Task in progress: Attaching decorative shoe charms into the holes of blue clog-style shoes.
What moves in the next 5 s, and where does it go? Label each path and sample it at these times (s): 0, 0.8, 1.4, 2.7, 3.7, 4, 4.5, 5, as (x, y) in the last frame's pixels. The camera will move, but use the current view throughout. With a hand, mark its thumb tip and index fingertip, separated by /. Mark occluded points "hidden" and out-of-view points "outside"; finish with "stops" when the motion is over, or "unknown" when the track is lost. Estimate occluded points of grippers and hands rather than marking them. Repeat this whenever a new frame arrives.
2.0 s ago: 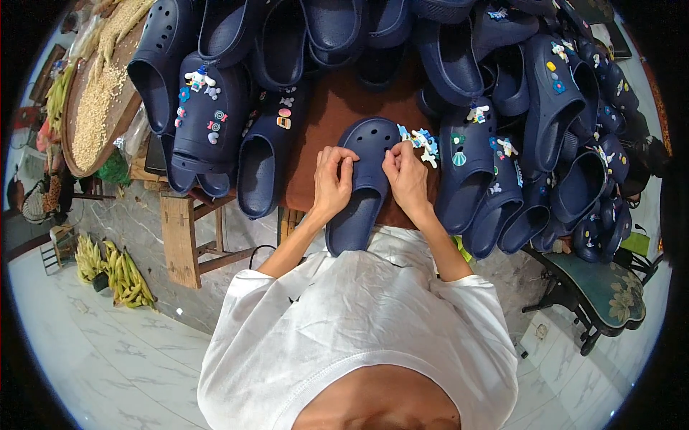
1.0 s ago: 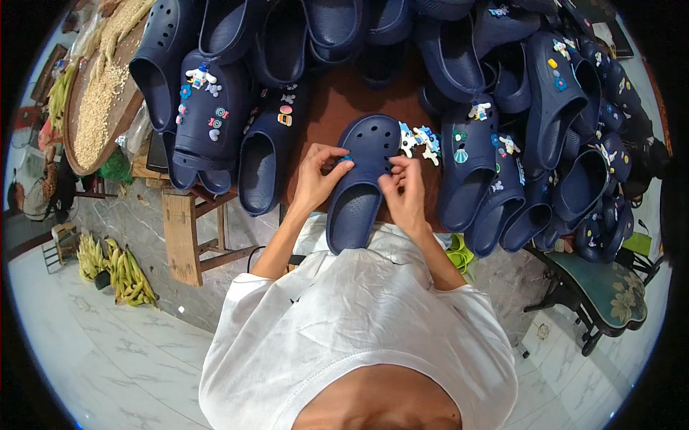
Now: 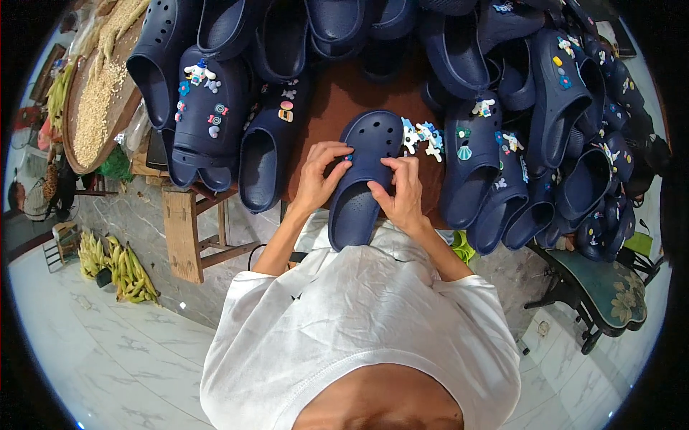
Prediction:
plain navy clog: (363, 177) (364, 179) (360, 180) (330, 161) stops
navy clog with small charms: (384, 58) (384, 58) (384, 58) (388, 58) hidden hidden (391, 113) (386, 139)
navy clog: hidden hidden hidden hidden (435, 41) (434, 40) (436, 40) (421, 53)
left hand: (348, 164)/(347, 154) (382, 125)/(378, 117) (412, 150)/(415, 131) (416, 109)/(411, 90) (411, 42)/(398, 42) (409, 41)/(397, 42) (412, 37)/(399, 39) (382, 71)/(371, 57)
right hand: (368, 185)/(385, 161) (385, 193)/(396, 173) (403, 161)/(413, 136) (374, 93)/(379, 76) (381, 90)/(385, 76) (379, 112)/(379, 101) (389, 166)/(382, 156) (379, 202)/(377, 192)

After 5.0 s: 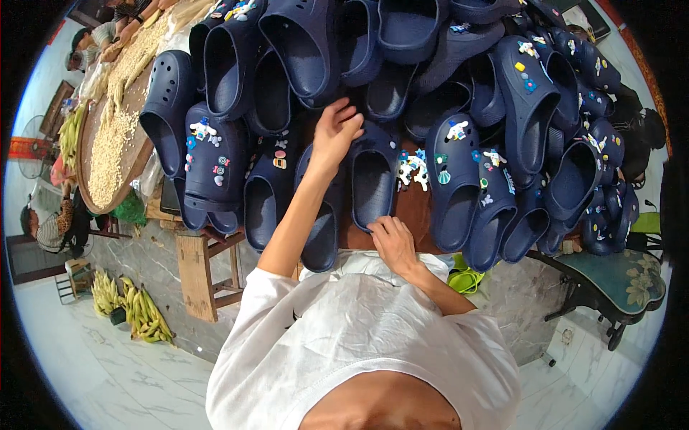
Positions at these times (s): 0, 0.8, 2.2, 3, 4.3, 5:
plain navy clog: (321, 210) (316, 205) (181, 121) (184, 79) (181, 103) (181, 103)
navy clog with small charms: (374, 175) (374, 180) (369, 178) (375, 184) (360, 207) (359, 210)
round yellow charm: hidden (334, 159) (334, 159) (334, 159) (334, 159) (338, 181)
blue flower charm: hidden (374, 128) (374, 128) (374, 128) (373, 158) (379, 160)
left hand: (358, 114)/(349, 102) (298, 206)/(304, 174) (139, 132)/(131, 102) (184, 106)/(180, 80) (342, 214)/(350, 187) (363, 187)/(344, 175)
right hand: (373, 235)/(371, 226) (370, 253)/(376, 249) (353, 242)/(349, 233) (400, 184)/(408, 169) (373, 165)/(376, 148) (368, 160)/(387, 152)

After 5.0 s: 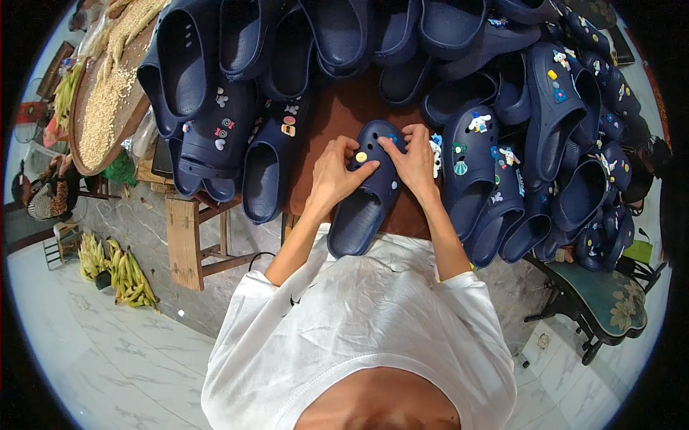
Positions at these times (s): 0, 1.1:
left hand: (375, 165)/(356, 150) (365, 152)/(355, 151)
right hand: (384, 138)/(404, 133) (409, 156)/(414, 145)

